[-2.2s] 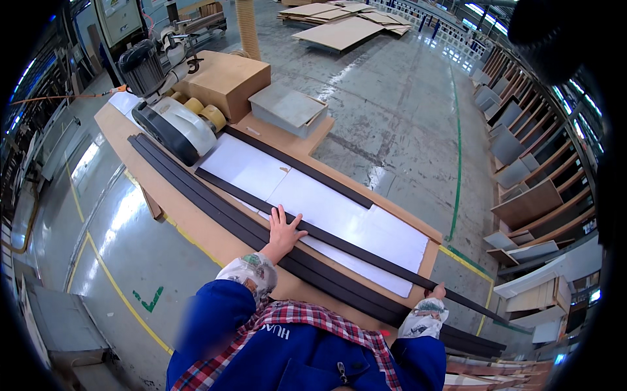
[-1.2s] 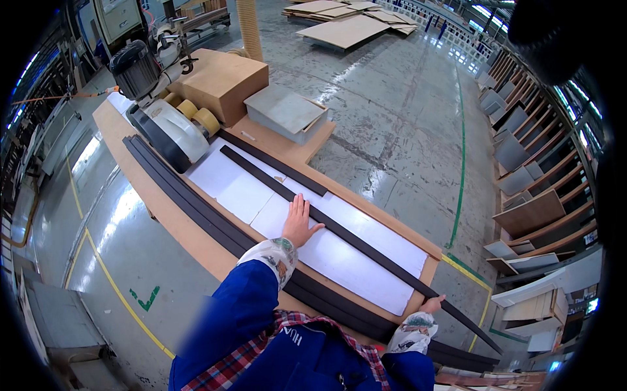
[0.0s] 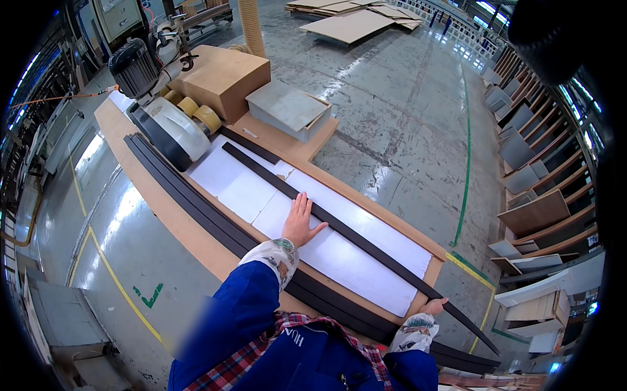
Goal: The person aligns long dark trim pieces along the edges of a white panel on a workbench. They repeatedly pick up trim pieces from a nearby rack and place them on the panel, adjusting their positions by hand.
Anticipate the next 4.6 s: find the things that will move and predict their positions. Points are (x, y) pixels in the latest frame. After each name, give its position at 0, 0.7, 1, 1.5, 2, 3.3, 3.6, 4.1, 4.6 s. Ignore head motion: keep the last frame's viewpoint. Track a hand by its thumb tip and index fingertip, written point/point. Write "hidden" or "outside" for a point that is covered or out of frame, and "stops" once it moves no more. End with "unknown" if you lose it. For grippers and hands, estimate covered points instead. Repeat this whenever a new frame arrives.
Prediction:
long dark trim strip: (359, 241) (358, 241) (365, 239) (363, 207) (354, 197) (337, 220) stops
long dark trim strip: hidden hidden hidden hidden hidden (308, 279) (305, 273) (313, 278) (332, 267)
right hand: (449, 297)/(436, 300) (448, 298)/(437, 300) (454, 301)/(445, 298) (458, 273)/(454, 271) (442, 262)/(439, 259) (316, 312)/(329, 286) (323, 305)/(336, 282) (347, 298)/(355, 291) (403, 298)/(406, 295)

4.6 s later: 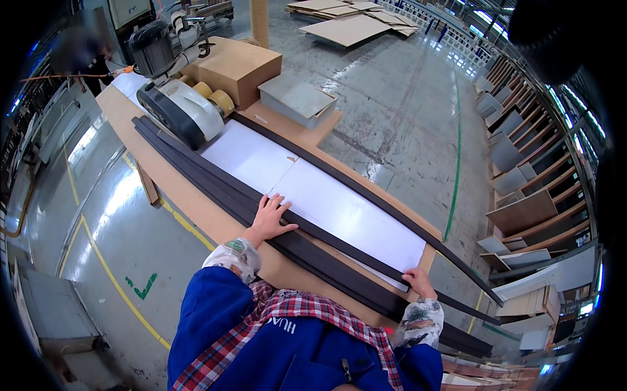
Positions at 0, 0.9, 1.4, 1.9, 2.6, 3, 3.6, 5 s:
long dark trim strip: (338, 243) (345, 238) (346, 236) (347, 237) (348, 238) (346, 239) (350, 239) (352, 239)
left hand: (295, 225)/(290, 204) (323, 231)/(321, 210) stops
right hand: (403, 277)/(406, 275) (418, 275)/(435, 293) stops

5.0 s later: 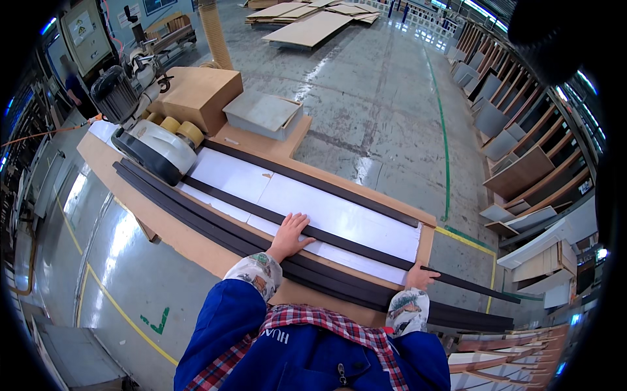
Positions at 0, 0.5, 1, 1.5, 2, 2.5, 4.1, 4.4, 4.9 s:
long dark trim strip: (343, 243) (342, 244) (343, 244) (344, 243) (346, 246) (352, 245) (355, 233) (357, 226) (356, 210)
left hand: (313, 240)/(307, 221) (313, 241)/(307, 222) (312, 240)/(307, 219) (313, 239)/(301, 216) (311, 233)/(284, 211) (316, 239)/(300, 214) unknown
right hand: (421, 262)/(440, 276) (421, 263)/(441, 275) (421, 263)/(441, 275) (420, 264)/(441, 276) (433, 267)/(452, 281) (447, 272)/(454, 285) (451, 271)/(441, 270) (454, 273)/(446, 270) (457, 259)/(452, 257)

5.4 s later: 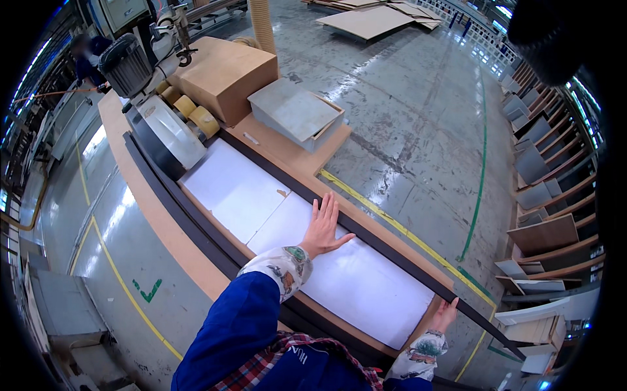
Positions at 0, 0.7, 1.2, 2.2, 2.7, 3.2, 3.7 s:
long dark trim strip: (370, 239) (364, 237) (352, 247) stops
long dark trim strip: hidden hidden (323, 313) (319, 310) (330, 298) (342, 288) (349, 275)
left hand: (352, 235)/(334, 203) (352, 232)/(341, 205) (348, 247)/(335, 220) (299, 302)/(292, 288) (294, 288)/(293, 267) (286, 268)/(283, 246) unknown
right hand: (457, 299)/(454, 295) (430, 282)/(425, 284) (360, 306)/(363, 303) (330, 324)/(338, 322) (370, 320)/(374, 320) (423, 330)/(434, 329) (422, 319)/(432, 338)

